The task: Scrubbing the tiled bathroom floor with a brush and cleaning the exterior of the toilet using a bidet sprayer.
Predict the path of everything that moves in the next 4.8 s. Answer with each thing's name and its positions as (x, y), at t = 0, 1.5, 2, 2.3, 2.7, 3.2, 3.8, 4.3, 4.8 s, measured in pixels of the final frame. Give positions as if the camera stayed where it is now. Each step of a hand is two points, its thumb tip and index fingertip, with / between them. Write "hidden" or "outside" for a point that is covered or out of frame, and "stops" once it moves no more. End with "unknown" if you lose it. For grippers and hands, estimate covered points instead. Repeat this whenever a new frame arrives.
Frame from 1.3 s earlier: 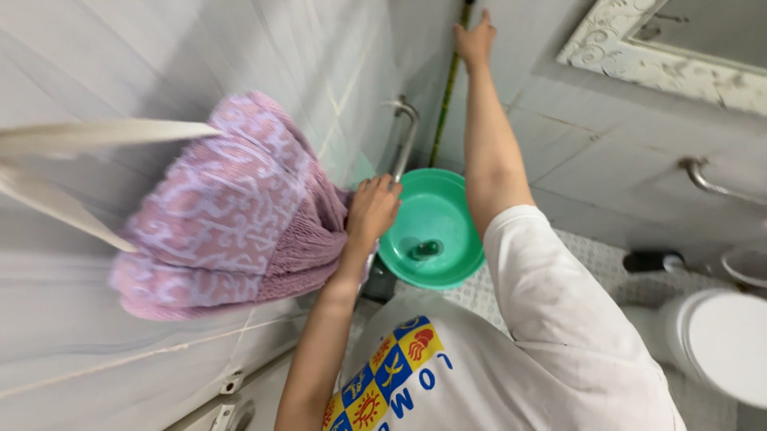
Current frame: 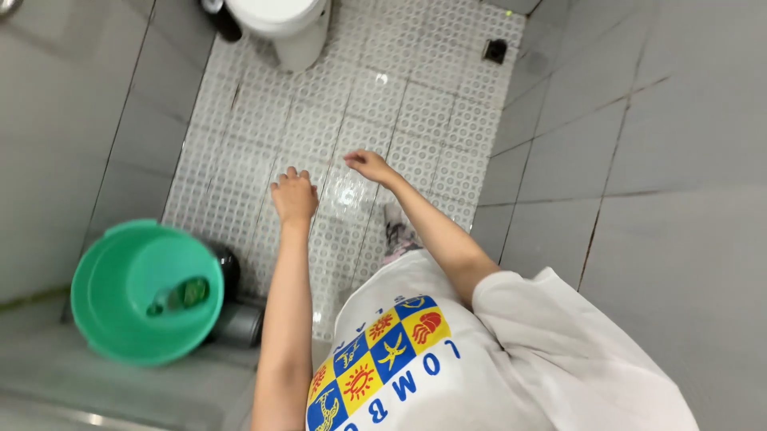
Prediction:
left hand: (313, 189)/(302, 180) outside outside outside outside outside outside outside outside
right hand: (345, 163)/(343, 158) outside outside outside outside outside outside outside outside

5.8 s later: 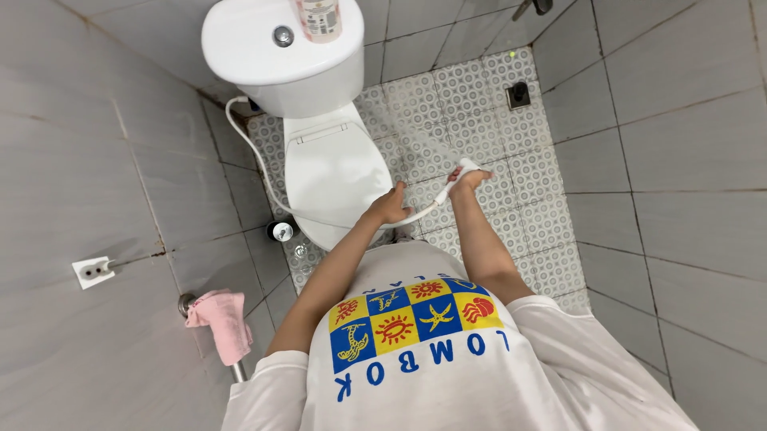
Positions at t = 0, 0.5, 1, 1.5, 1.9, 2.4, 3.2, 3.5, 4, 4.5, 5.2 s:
white bidet sprayer: (459, 175) (386, 157) (313, 142) (292, 144) (285, 162) (285, 141) (317, 144) (310, 158) (425, 180) (433, 188) (429, 268)
left hand: (412, 211)/(404, 184) (362, 202)/(355, 187) (322, 221)/(310, 215) (313, 214)/(302, 208) (314, 206)/(306, 202) (315, 211)/(308, 208) (334, 203)/(326, 198) (336, 205)/(332, 199) (402, 198)/(389, 196) (416, 205)/(401, 205) (403, 270)/(394, 258)
right hand: (496, 171)/(463, 166) (418, 131)/(386, 150) (331, 114)/(311, 146) (298, 116)/(295, 156) (284, 135)/(289, 173) (291, 118)/(292, 158) (333, 122)/(316, 159) (327, 132)/(308, 166) (465, 171)/(429, 161) (473, 194)/(441, 179) (455, 294)/(441, 262)

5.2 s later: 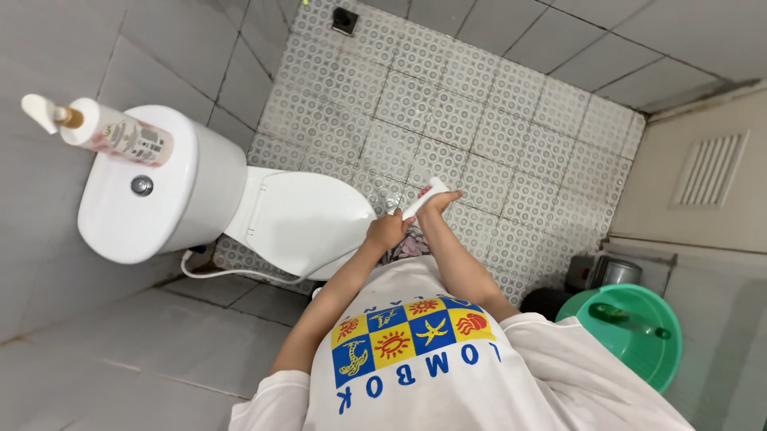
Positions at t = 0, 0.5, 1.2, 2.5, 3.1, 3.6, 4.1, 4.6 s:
white bidet sprayer: (427, 195) (450, 207) (469, 258) (502, 304) (507, 296) (511, 272) (508, 278) (505, 259)
left hand: (412, 218)/(398, 219) (438, 228)/(422, 227) (447, 275)/(438, 270) (415, 278)/(404, 276) (417, 272)/(410, 269) (419, 257)/(410, 254) stops
right hand: (464, 189)/(430, 182) (488, 203)/(454, 190) (506, 259)/(475, 246) (525, 333)/(512, 301) (526, 325)/(518, 296) (531, 299)/(522, 270) (527, 306)/(520, 276) (532, 282)/(518, 254)

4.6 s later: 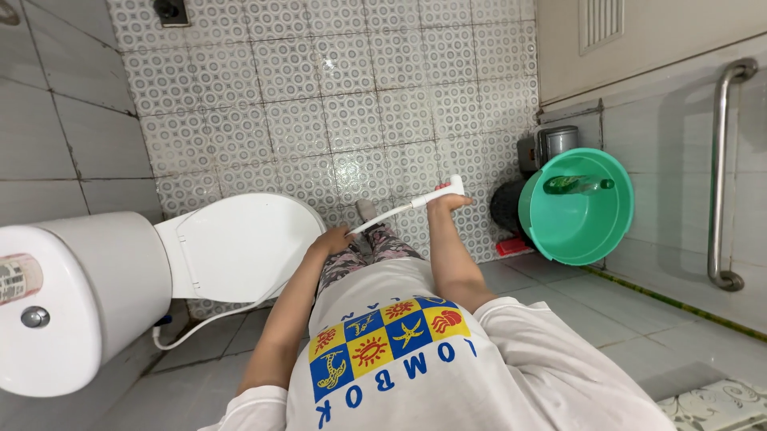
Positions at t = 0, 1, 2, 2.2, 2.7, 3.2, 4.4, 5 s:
white bidet sprayer: (443, 190) (393, 156) (405, 185) (386, 177) (350, 150) (286, 169) outside outside
left hand: (357, 235)/(350, 234) (337, 238)/(331, 240) (354, 257)/(347, 251) (353, 261)/(344, 259) (333, 248)/(323, 251) (318, 241)/(306, 242) outside outside
right hand: (476, 200)/(452, 180) (425, 145)/(395, 139) (436, 172)/(408, 173) (415, 156)/(386, 164) (378, 123)/(347, 136) (299, 123)/(277, 152) (213, 305)/(214, 308) (255, 239)/(258, 244)

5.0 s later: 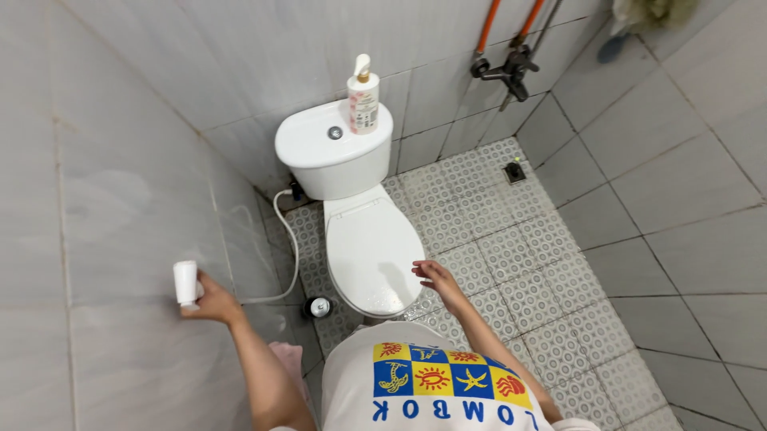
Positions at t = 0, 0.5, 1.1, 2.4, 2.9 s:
left hand: (193, 268)/(194, 281) (209, 276)/(180, 307) (348, 222)/(311, 221) (365, 101)/(341, 90) (366, 102)/(331, 102)
right hand: (423, 263)/(413, 265) (442, 257)/(430, 256) (509, 269)/(495, 264) (595, 199)/(581, 202) (587, 150)/(574, 155)

